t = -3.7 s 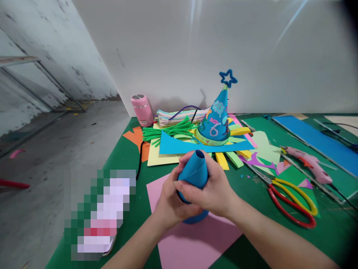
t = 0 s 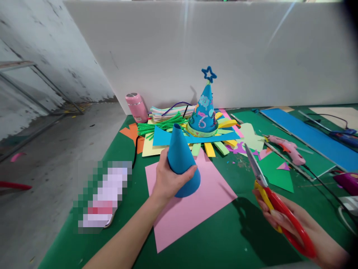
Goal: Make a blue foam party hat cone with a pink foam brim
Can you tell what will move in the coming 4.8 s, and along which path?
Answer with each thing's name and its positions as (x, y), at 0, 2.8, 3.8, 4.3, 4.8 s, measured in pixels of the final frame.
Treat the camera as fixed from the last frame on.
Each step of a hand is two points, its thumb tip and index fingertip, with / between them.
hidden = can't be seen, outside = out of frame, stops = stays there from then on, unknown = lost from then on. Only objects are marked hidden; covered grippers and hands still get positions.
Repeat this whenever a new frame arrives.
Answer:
blue foam cone: (182, 163) (66, 119) (95, 127) (102, 133) (109, 139)
pink foam sheet: (186, 200) (172, 166) (175, 169) (179, 171) (184, 173)
left hand: (194, 166)/(179, 150) (143, 136)/(83, 119) (151, 140)/(100, 124) unknown

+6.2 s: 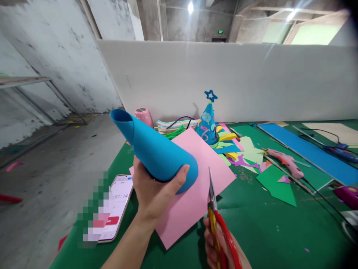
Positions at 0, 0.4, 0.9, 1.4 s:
blue foam cone: (158, 155) (164, 156) (168, 157) (172, 159)
pink foam sheet: (185, 194) (183, 197) (183, 199) (183, 202)
left hand: (184, 168)/(158, 148) (185, 172)/(162, 150) (185, 174)/(166, 150) (186, 176)/(171, 150)

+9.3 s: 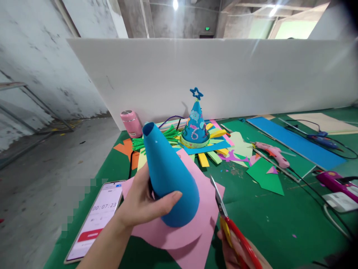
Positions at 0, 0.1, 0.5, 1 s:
pink foam sheet: (176, 220) (175, 218) (171, 205) (171, 202)
red and yellow scissors: hidden hidden (263, 209) (239, 207)
left hand: (178, 190)/(175, 169) (177, 188)/(177, 165) (175, 188)/(179, 159) (181, 193)/(156, 166)

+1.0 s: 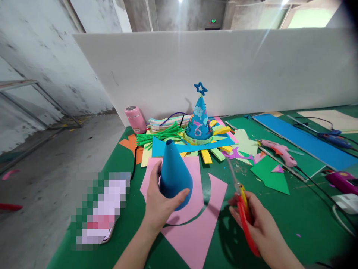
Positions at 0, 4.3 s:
blue foam cone: (175, 178) (136, 144)
pink foam sheet: (173, 196) (162, 165)
left hand: (184, 187)/(159, 161) (167, 149)/(126, 140)

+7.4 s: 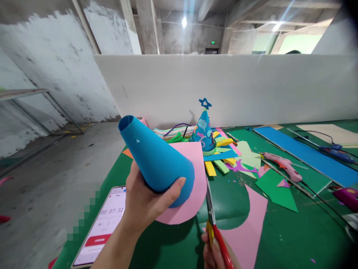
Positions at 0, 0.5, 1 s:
left hand: (179, 180)/(159, 152) (179, 181)/(163, 155) (181, 184)/(165, 157)

